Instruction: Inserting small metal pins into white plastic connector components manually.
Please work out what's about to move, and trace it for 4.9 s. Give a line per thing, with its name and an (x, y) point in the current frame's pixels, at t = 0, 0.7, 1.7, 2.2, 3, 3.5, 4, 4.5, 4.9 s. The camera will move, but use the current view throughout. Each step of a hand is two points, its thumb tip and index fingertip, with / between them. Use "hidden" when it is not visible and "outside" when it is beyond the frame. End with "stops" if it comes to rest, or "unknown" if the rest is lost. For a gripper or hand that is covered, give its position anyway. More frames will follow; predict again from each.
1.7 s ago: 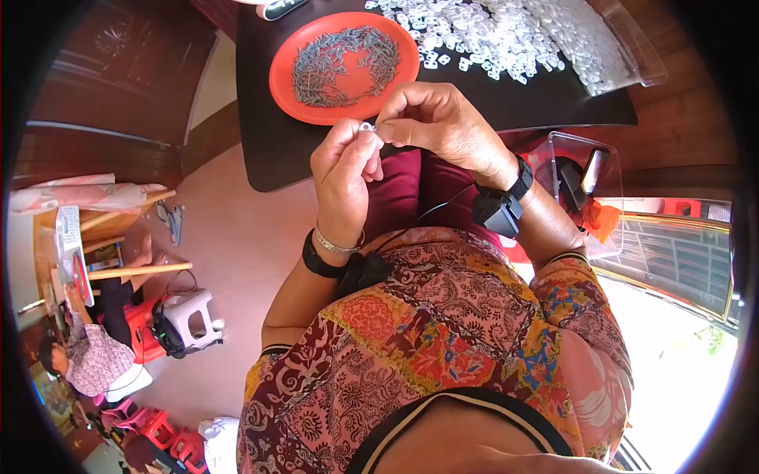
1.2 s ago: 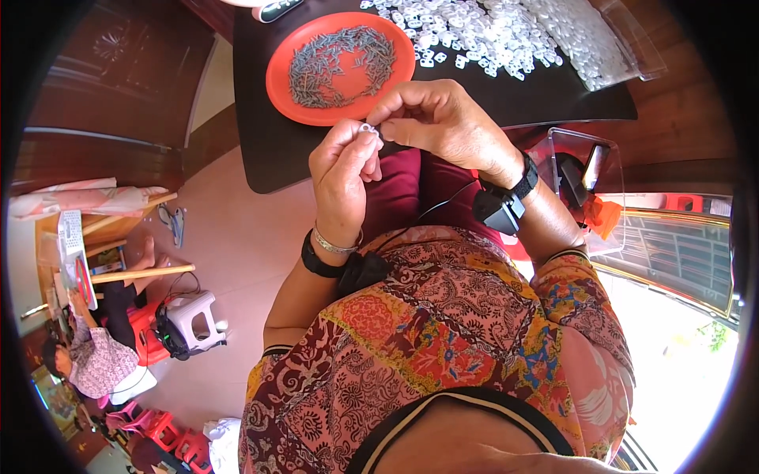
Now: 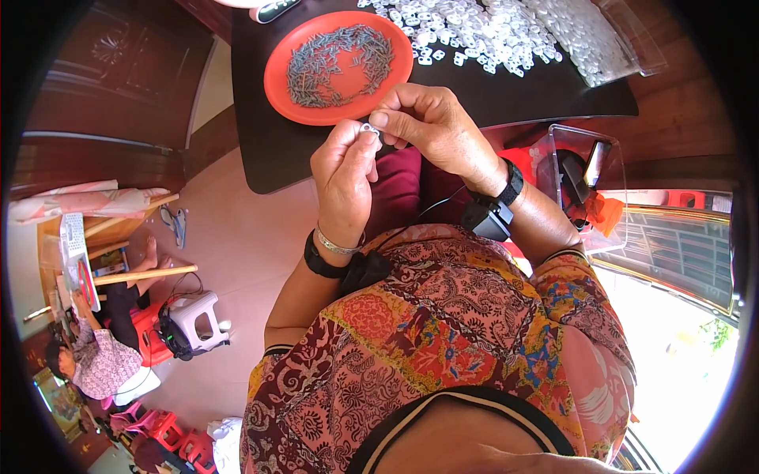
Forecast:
white plastic connector half: (369, 129) (370, 129) (374, 132) (377, 133) (375, 136) (389, 104) (396, 111) (396, 121) (398, 124)
small metal pin: (373, 122) (373, 124) (380, 130) (383, 126) (381, 129) (396, 96) (402, 104) (402, 115) (404, 119)
white plastic connector cap: hidden hidden hidden hidden hidden (412, 90) (413, 105) stops
left hand: (367, 132)/(377, 148) (369, 133)/(376, 147) (374, 133)/(386, 147) (372, 135)/(383, 151) (370, 138)/(376, 157) (382, 104)/(394, 124) (389, 111)/(398, 130) (390, 123)/(394, 142) (394, 127)/(396, 144)
right hand: (375, 117)/(377, 127) (378, 116)/(378, 129) (382, 125)/(395, 125) (429, 32)/(425, 24) (426, 33)/(426, 25) (425, 88)/(410, 76) (426, 100)/(407, 91) (426, 106)/(413, 95) (425, 110)/(413, 101)

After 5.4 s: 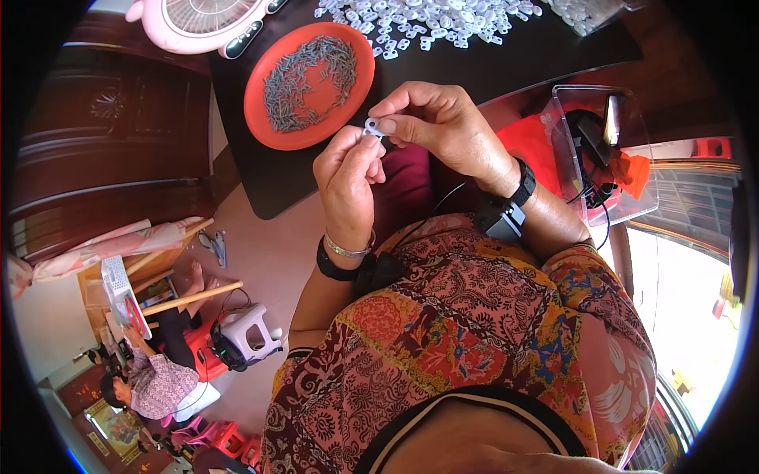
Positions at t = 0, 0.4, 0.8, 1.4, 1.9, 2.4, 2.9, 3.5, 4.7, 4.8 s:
white plastic connector cap: (374, 126) (375, 125) (377, 131) (378, 141) hidden hidden hidden hidden hidden hidden
left hand: (369, 136)/(379, 152) (365, 133)/(382, 142) (362, 135)/(385, 143) (360, 139)/(379, 153) (361, 141)/(380, 158) (349, 146)/(377, 153) (476, 168)/(479, 154) (512, 204)/(515, 187) unknown
right hand: (386, 126)/(374, 117) (385, 143)/(372, 124) (388, 151)/(374, 122) (381, 162)/(371, 133) (378, 155)/(374, 141) outside (311, 330)/(265, 287) (322, 286)/(286, 277) (453, 82)/(463, 76) (450, 77)/(460, 74)

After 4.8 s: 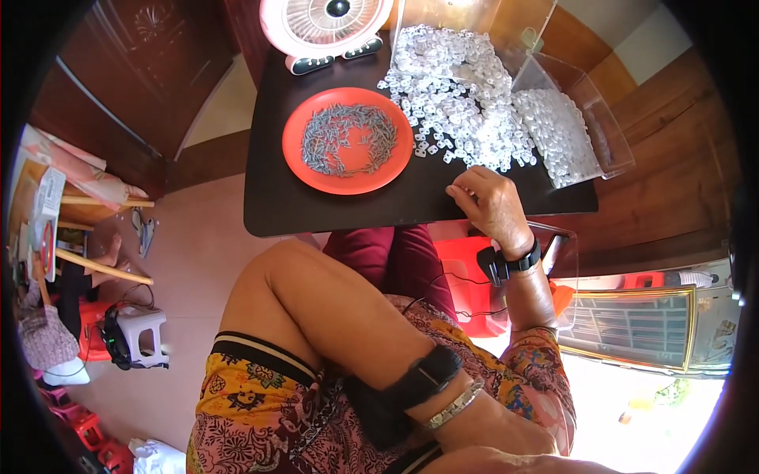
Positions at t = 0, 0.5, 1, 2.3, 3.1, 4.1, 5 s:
white plastic connector half: hidden hidden hidden hidden hidden (349, 96) (329, 86)
right hand: (456, 189)/(463, 190) (439, 148)/(445, 146) (438, 150)/(444, 148) (448, 141)/(453, 138) (427, 128)/(429, 124) (360, 97)/(355, 87) (350, 151)/(349, 146)

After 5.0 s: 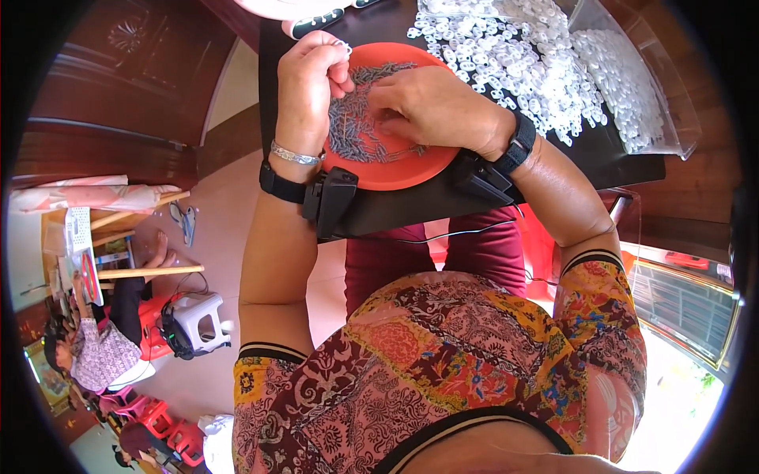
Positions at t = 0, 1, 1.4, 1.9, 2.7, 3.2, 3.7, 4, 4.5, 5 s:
white plastic connector half: (346, 49) (350, 52) (354, 53) (375, 55) (386, 68) (389, 73) (378, 67) (374, 67) (377, 68) (371, 66)
small metal pin: hidden hidden (370, 70) (385, 44) hidden hidden hidden (379, 68) stops
left hand: (339, 48)/(345, 57) (343, 49)/(349, 63) (346, 50)/(352, 62) (369, 55)/(376, 68) (384, 68)/(380, 71) (382, 73)/(384, 82) (370, 65)/(377, 75) (364, 64)/(373, 74) (370, 66)/(374, 74) (362, 63)/(370, 74)
right hand: (391, 124)/(388, 117) (387, 104)/(383, 92) (387, 75)/(374, 69) (396, 37)/(385, 52) (386, 50)/(389, 69) (385, 60)/(392, 73) (390, 67)/(393, 70) (389, 70)/(390, 68) (389, 61)/(390, 71) (388, 69)/(392, 71)

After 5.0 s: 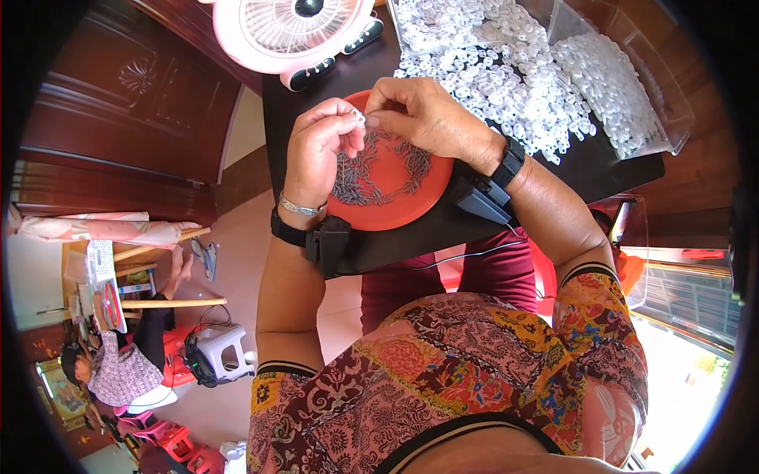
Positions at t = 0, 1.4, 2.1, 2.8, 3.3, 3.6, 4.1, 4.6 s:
white plastic connector half: (358, 117) (368, 119) (368, 119) (365, 116) (357, 105) (361, 107) (363, 106) (334, 91)
small metal pin: (364, 117) hidden hidden hidden (364, 100) (368, 103) (370, 101) (340, 82)
left hand: (349, 115)/(358, 125) (363, 116)/(366, 128) (365, 117)/(367, 128) (368, 117)/(370, 127) (357, 103)/(358, 118) (359, 106)/(359, 121) (362, 107)/(361, 117) (331, 92)/(337, 102)
right hand: (375, 118)/(379, 118) (379, 116)/(382, 110) (380, 114)/(383, 110) (381, 113)/(382, 108) (517, 93)/(516, 86) (519, 101)/(520, 93) (498, 90)/(500, 86) (512, 105)/(500, 90)

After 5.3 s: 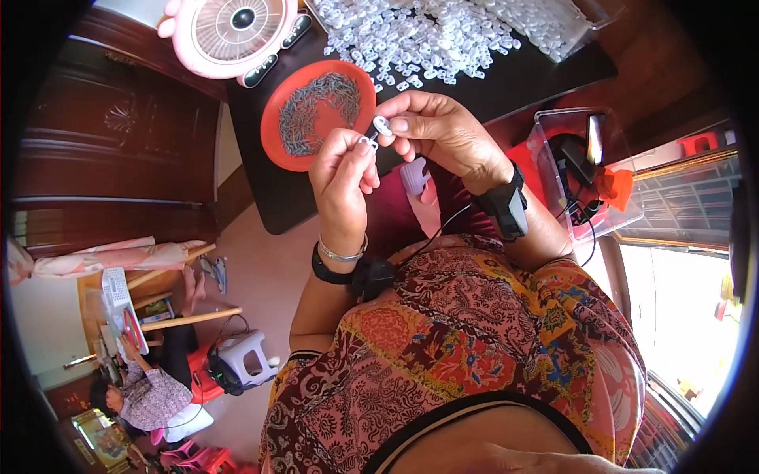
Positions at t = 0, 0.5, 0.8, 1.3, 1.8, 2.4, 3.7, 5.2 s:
white plastic connector half: (369, 143) (365, 153) (364, 153) (366, 152) (371, 157) (377, 161) (380, 172) (382, 174)
white plastic connector cap: (382, 126) (373, 137) (372, 139) (368, 144) (370, 147) (373, 153) (378, 167) (380, 169)
left hand: (358, 142)/(369, 152) (356, 150)/(362, 163) (357, 151)/(361, 165) (362, 153)/(369, 164) (355, 147)/(370, 159) (355, 154)/(371, 164) (364, 165)/(372, 187) (364, 167)/(370, 190)
right hand: (395, 118)/(380, 115) (385, 137)/(372, 127) (384, 140)/(371, 130) (379, 149)/(368, 137) (382, 164)/(363, 137) (382, 173)/(365, 142) (387, 183)/(362, 159) (376, 189)/(372, 168)

